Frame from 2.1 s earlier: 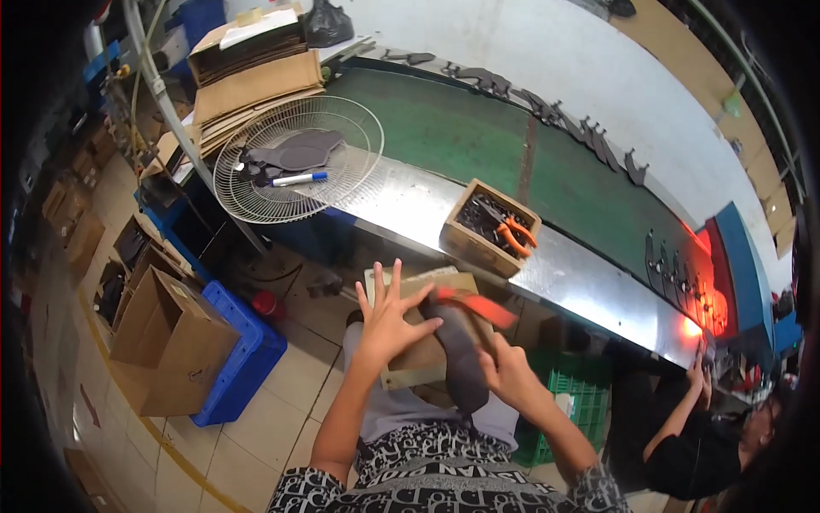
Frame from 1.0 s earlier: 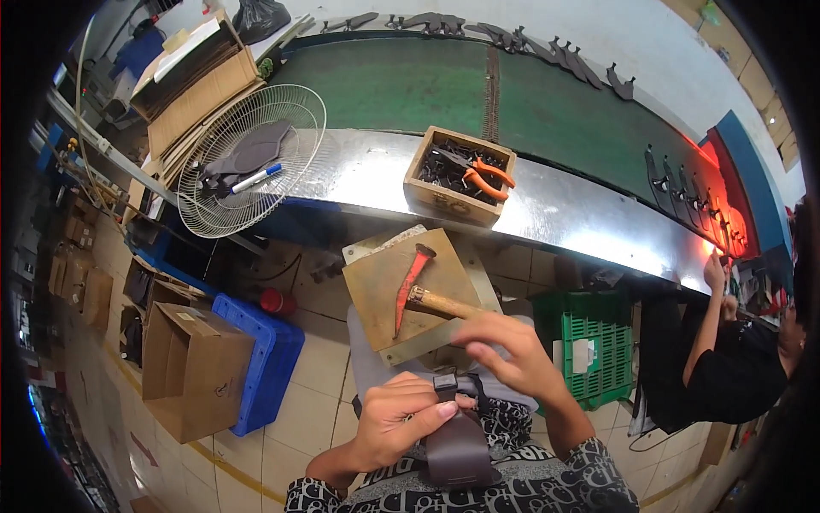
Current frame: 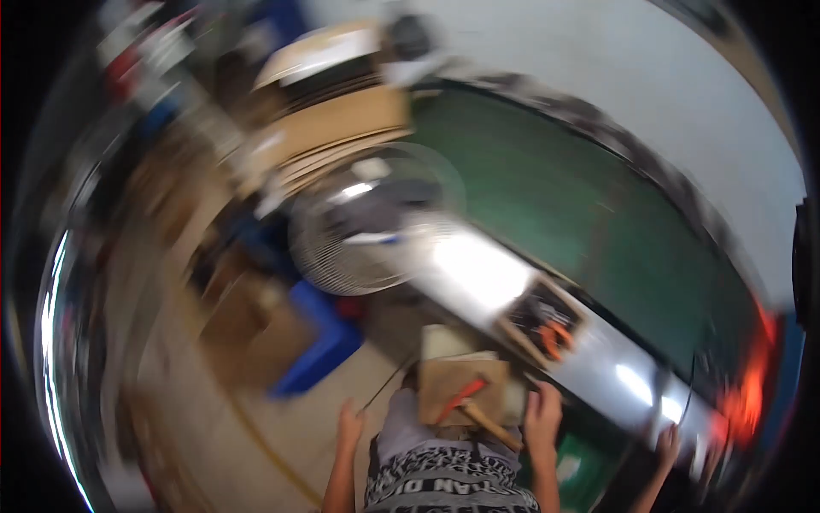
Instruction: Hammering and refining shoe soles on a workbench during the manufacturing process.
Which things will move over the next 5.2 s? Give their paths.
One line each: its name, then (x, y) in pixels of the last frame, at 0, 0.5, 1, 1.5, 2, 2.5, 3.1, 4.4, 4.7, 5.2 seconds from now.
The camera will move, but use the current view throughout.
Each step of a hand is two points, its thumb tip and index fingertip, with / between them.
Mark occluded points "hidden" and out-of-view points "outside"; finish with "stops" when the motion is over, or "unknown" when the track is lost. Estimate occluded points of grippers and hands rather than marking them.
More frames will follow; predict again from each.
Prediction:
red-headed hammer with wooden handle: (474, 410) (474, 410) (474, 410) (474, 410) (532, 435) (535, 461) (560, 464) (481, 361) (466, 374) (499, 365)
dark high-heeled shoe sole: hidden (649, 392) (671, 396) (457, 473) (447, 434) (459, 438) (459, 438) (458, 418) stops
small black heel tip: hidden hidden hidden hidden hidden hidden (503, 453) (468, 372) (469, 376) (471, 382)
left hand: (358, 410)/(349, 401) (391, 415)/(390, 405) (363, 343)/(361, 327) (473, 403)/(485, 385) (471, 357)/(471, 345) (506, 289)/(502, 281) (493, 450)/(497, 445) (470, 377)/(475, 363) (475, 380)/(475, 370) (474, 383)/(479, 368)
right hand: (535, 395)/(539, 384) (502, 384)/(507, 379) (658, 414)/(664, 410) (494, 423)/(523, 407) (516, 455)/(523, 459) (515, 463)/(524, 454) (515, 466)/(522, 449) (474, 381)/(477, 371) (480, 388)/(479, 377) (480, 384)/(486, 379)

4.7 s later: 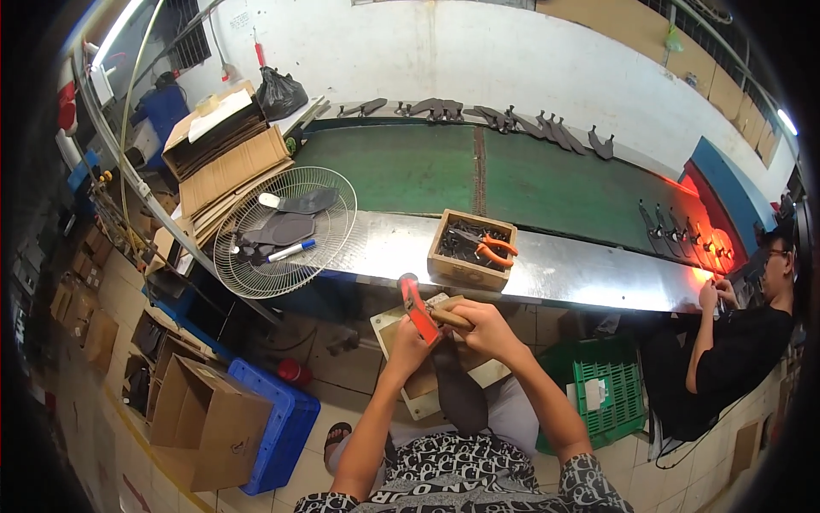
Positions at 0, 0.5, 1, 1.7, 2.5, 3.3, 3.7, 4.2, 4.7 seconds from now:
red-headed hammer with wooden handle: (429, 314) (457, 286) (514, 300) (437, 303) (424, 319) (461, 298) (462, 325) (467, 342) (497, 323)
small black heel tip: (435, 322) (439, 324) (464, 353) hidden hidden (438, 323) (439, 325) stops
left hand: (444, 332)/(438, 322) (444, 332)/(441, 314) (443, 335)/(441, 319) (441, 334)/(434, 323) (439, 336)/(436, 322) (441, 331)/(440, 319) (437, 331)/(438, 320) (448, 346)/(413, 290) (445, 338)/(440, 321)
right hand: (451, 327)/(444, 314) (450, 319)/(453, 314) (475, 349)/(472, 346) (451, 326)/(452, 315) (457, 333)/(450, 319) (469, 342)/(468, 319) (476, 368)/(480, 335) (489, 376)/(491, 338) (502, 365)/(503, 336)

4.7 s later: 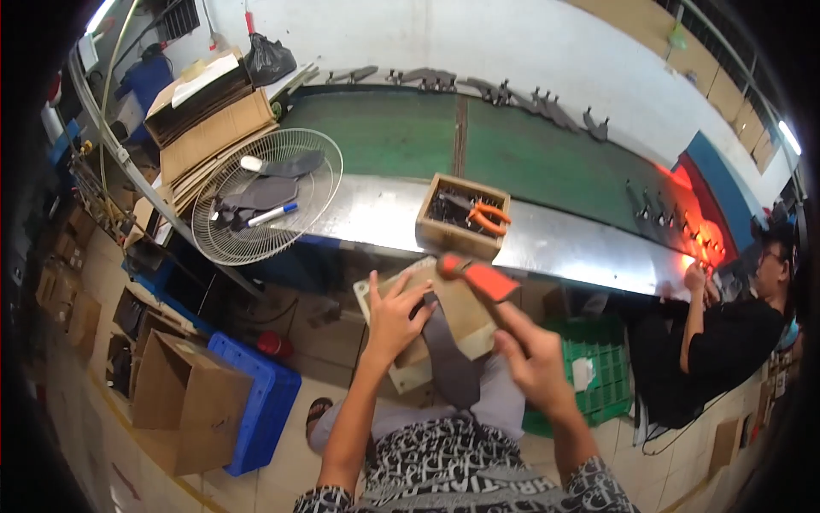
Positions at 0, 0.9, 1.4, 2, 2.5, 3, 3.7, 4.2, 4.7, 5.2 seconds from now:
red-headed hammer with wooden handle: (491, 292) (452, 313) (452, 313) (497, 273) (712, 452) outside (660, 405) (625, 375) (603, 285) (542, 293)
dark high-heeled shoe sole: (447, 355) (460, 490) (453, 482) (444, 386) (606, 355) (603, 364) stops
dark high-heeled shoe sole: hidden hidden hidden (634, 251) (634, 251) (615, 240) (443, 336) stops
small black heel tip: (430, 299) (485, 422) (479, 408) (416, 308) hidden hidden hidden hidden hidden hidden
small black heel tip: hidden hidden hidden hidden hidden hidden hidden hidden (488, 265) (478, 338)
left hand: (433, 309)/(427, 291) (488, 441)/(497, 446) (489, 424)/(499, 434) (439, 319)/(444, 313) (614, 319)/(606, 291) (623, 275)/(619, 260) (412, 270)/(412, 258) (415, 213)/(408, 207) (478, 260)/(481, 265) (465, 347)/(472, 332)
right hand: (495, 338)/(496, 307) (499, 410)/(466, 419) (486, 388)/(474, 363) (505, 326)/(511, 328) (664, 460)/(660, 462) (621, 501)/(616, 505) (620, 407)/(611, 418) (590, 384)/(591, 393) (560, 312)/(552, 297) (490, 346)/(480, 326)

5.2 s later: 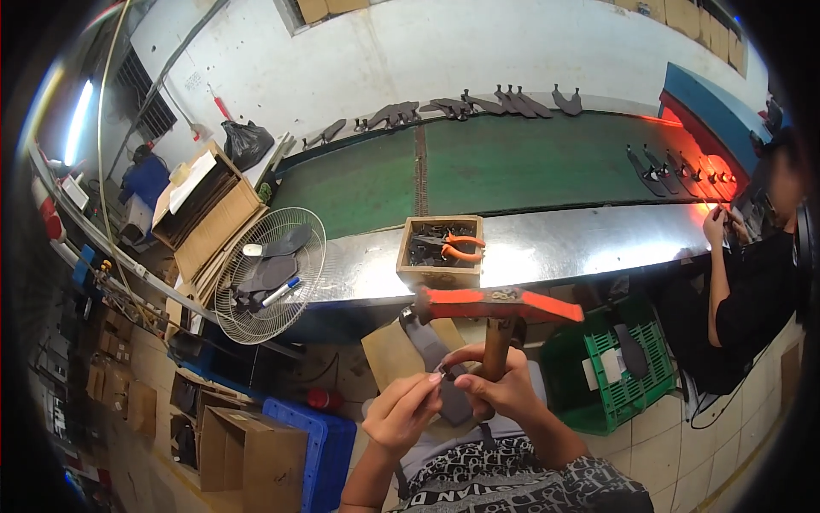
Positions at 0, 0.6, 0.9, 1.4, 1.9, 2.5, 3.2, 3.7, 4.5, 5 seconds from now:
red-headed hammer with wooden handle: (498, 321) (427, 271) (412, 299) (403, 319) (429, 329) (453, 311) (445, 314) (521, 334) (459, 295) (430, 355)
dark high-heeled shoe sole: (437, 363) (447, 366) (456, 379) (458, 382) (457, 384) (453, 384) (455, 388) (456, 383) (458, 389) (461, 477)
small black heel tip: (445, 374) (413, 311) (415, 328) hidden hidden (418, 328) (419, 331) (421, 330) (428, 349) (436, 427)
left hand: (436, 384)/(433, 372) (421, 321)/(410, 310) (423, 336)/(416, 324) (422, 335)/(414, 323) (423, 338)/(419, 324) (427, 336)/(415, 317) (426, 336)/(418, 325) (441, 355)/(383, 310) (430, 361)/(426, 354) (435, 441)/(455, 446)
right hand: (455, 380)/(448, 362) (429, 313)/(427, 307) (422, 327)/(417, 317) (428, 333)/(421, 317) (453, 362)/(446, 331) (466, 348)/(463, 329) (455, 347)/(453, 324) (491, 373)/(488, 353) (475, 335)/(463, 303) (450, 395)/(429, 382)

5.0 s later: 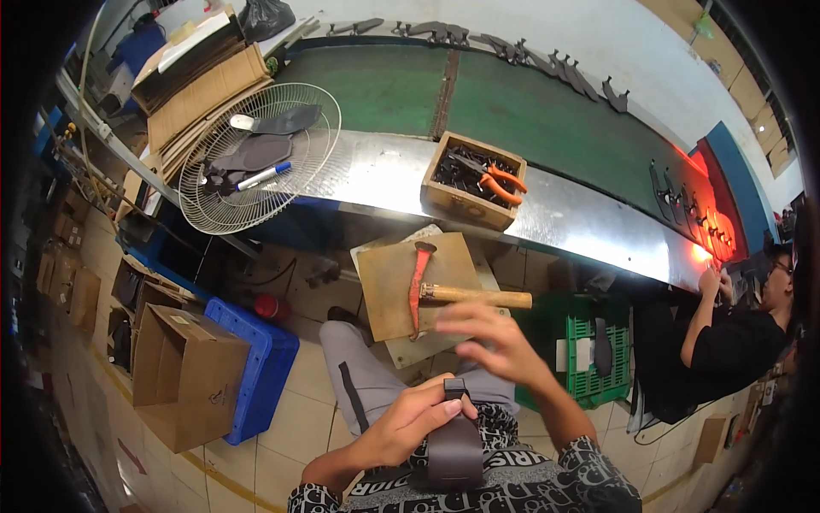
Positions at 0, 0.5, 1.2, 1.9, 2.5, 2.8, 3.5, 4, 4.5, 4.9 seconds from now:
red-headed hammer with wooden handle: (442, 292) (442, 292) (442, 292) (442, 292) (442, 292) (442, 292) (442, 292) (484, 254) (468, 271) (630, 294)
dark high-heeled shoe sole: (454, 442) (455, 461) (414, 407) (415, 418) (415, 416) (418, 420) (429, 415) (420, 330) (440, 320) (376, 245)
small black heel tip: (454, 386) (467, 400) (429, 367) (431, 360) (431, 357) (433, 356) (443, 344) (401, 261) hidden hidden
left hand: (454, 405)/(468, 410) (468, 418)/(475, 440) (437, 380)/(451, 387) (435, 373)/(448, 391) (436, 369)/(447, 386) (437, 367)/(448, 387) (445, 371)/(454, 378) (410, 275)/(410, 260) (420, 281)/(412, 255) (326, 197)/(313, 185)
right hand: (465, 347)/(444, 326) (494, 385)/(448, 407) (678, 459)/(642, 502) (665, 453)/(653, 461) (646, 421)/(645, 398) (650, 413)/(652, 378) (499, 298)/(515, 253) (498, 303)/(501, 300) (487, 329)/(493, 318) (601, 349)/(577, 340)

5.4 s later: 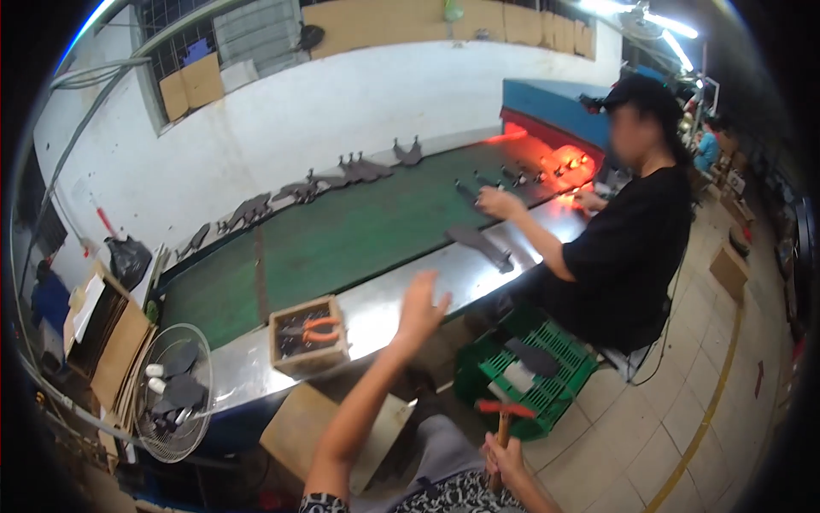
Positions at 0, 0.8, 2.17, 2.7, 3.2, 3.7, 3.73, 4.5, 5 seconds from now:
red-headed hammer with wooden handle: (504, 422) (526, 404) (352, 385) (269, 437) (283, 439) (278, 431) (278, 429) (300, 432) (281, 396)
dark high-heeled shoe sole: (479, 245) (361, 391) (290, 438) (290, 438) (290, 438) (290, 438) (290, 438) (290, 438) (336, 449)
small black heel tip: hidden hidden (298, 380) (313, 465) (322, 470) (320, 463) (320, 463) (331, 480) (299, 416)
left hand: (443, 295)/(430, 271) (326, 347)/(325, 333) (295, 391)/(294, 390) (306, 476)/(301, 473) (323, 475)/(304, 461) (327, 467)/(311, 462) (327, 465)/(312, 461) (342, 475)/(320, 483) (308, 417)/(286, 401)
right hand: (488, 435)/(488, 450) (516, 426)/(523, 434) (363, 405)/(354, 393) (321, 473)/(312, 458) (329, 471)/(327, 463) (324, 465)/(318, 458) (325, 464)/(319, 457) (336, 475)/(329, 470) (310, 419)/(307, 415)

